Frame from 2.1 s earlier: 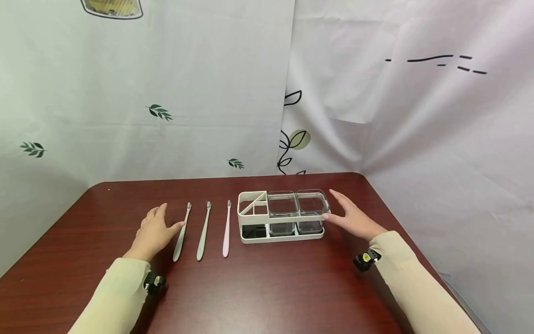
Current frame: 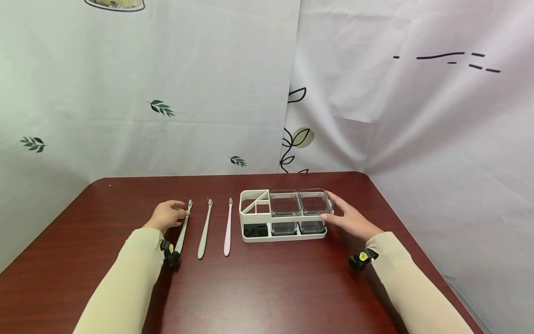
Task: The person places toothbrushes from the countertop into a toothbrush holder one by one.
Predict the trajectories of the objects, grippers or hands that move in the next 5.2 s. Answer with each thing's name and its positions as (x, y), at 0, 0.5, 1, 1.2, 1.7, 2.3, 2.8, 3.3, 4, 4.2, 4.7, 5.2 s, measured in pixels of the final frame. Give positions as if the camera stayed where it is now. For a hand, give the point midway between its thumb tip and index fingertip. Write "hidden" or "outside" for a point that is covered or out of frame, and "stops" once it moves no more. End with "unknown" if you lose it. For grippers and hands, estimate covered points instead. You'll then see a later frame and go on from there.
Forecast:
light gray toothbrush: (184, 228) (184, 228) (185, 227) (185, 227) (185, 227) (189, 223) (190, 217) (198, 208) (212, 193) (213, 188) (222, 179) (231, 171)
left hand: (180, 211) (179, 213) (181, 215) (182, 216) (182, 216) (184, 208) (185, 199) (191, 188) (201, 171) (202, 167) (206, 158) (214, 155)

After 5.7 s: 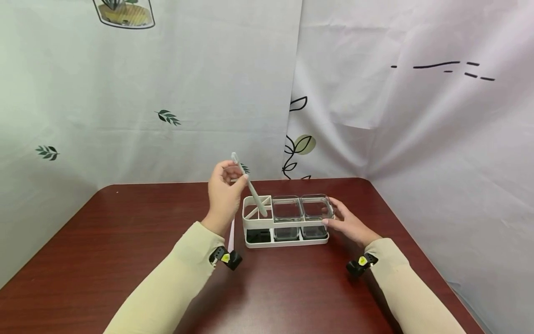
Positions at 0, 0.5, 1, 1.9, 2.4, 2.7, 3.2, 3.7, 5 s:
light gray toothbrush: (249, 185) (258, 194) (263, 198) (268, 207) stops
left hand: (237, 170) (250, 179) (258, 187) (266, 197) (267, 200) (268, 200) (268, 200) (267, 200) (235, 187)

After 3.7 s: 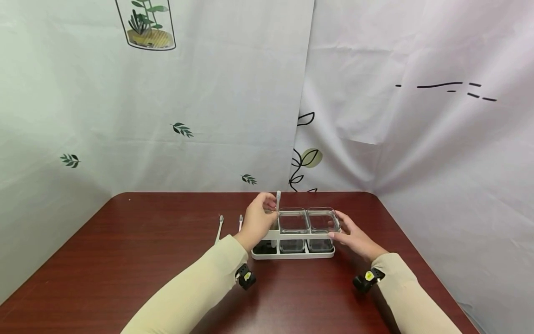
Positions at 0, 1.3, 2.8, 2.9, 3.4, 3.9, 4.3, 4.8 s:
left hand: (274, 208) (243, 196) (210, 208) (210, 209) (212, 216) (214, 221) (214, 224) (214, 226)

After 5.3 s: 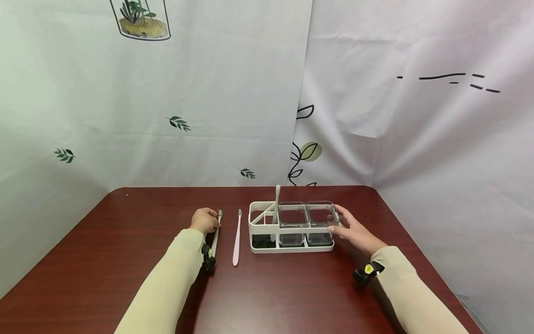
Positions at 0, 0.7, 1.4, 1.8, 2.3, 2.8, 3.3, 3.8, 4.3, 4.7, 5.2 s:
pale green toothbrush: (215, 238) (216, 238) (219, 235) (219, 230) (221, 225) (230, 218) (239, 210) (247, 200) (251, 192) (251, 188) (258, 193)
left hand: (213, 224) (214, 224) (215, 220) (214, 213) (214, 205) (221, 198) (227, 189) (230, 179) (233, 174) (236, 172) (247, 177)

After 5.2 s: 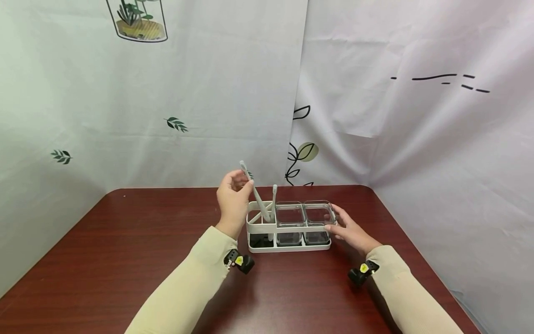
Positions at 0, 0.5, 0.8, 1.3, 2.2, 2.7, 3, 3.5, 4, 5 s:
pale green toothbrush: (255, 192) (261, 199) (262, 203) (265, 210) stops
left hand: (244, 177) (254, 184) (256, 189) (259, 198) (260, 201) (260, 201) (259, 199) (249, 195) (236, 193) (227, 201)

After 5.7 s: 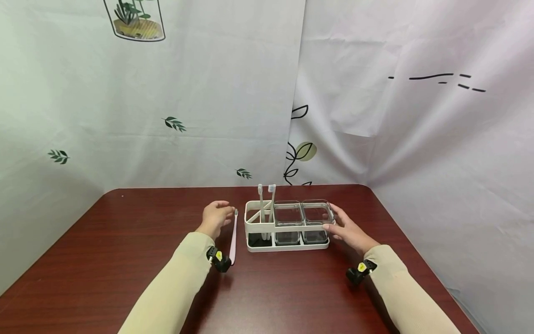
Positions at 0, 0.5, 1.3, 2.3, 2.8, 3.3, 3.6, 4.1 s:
pink toothbrush: (234, 238) (234, 238) (234, 237) (234, 237) (234, 236) (232, 230) (232, 224) (229, 215)
left hand: (226, 208) (226, 211) (230, 218) (229, 224) (231, 225) (230, 219) (229, 211) (224, 197)

